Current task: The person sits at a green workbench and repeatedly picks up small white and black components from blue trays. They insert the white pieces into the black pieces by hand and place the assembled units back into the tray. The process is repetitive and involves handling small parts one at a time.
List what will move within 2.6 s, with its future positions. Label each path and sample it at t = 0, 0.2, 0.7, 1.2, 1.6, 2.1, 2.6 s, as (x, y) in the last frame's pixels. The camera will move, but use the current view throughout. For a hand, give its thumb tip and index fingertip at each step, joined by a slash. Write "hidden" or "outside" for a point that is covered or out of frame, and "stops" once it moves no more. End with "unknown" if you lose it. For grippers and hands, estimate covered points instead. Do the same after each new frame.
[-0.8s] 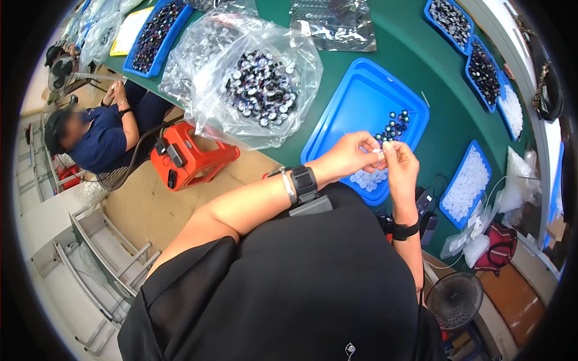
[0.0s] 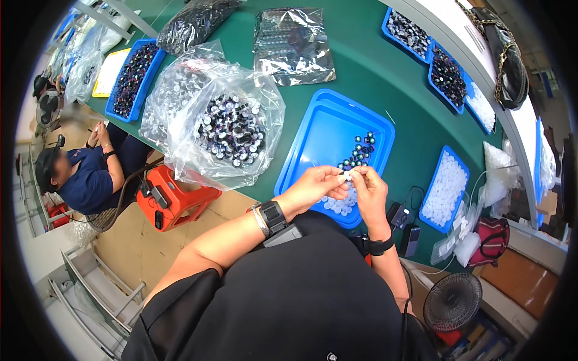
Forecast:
right hand: (353, 173)/(354, 172) (353, 174)/(353, 173) (354, 170)/(350, 171) (353, 171)/(349, 173) (352, 173)/(354, 179) (355, 171)/(354, 177) (340, 179)/(344, 170)

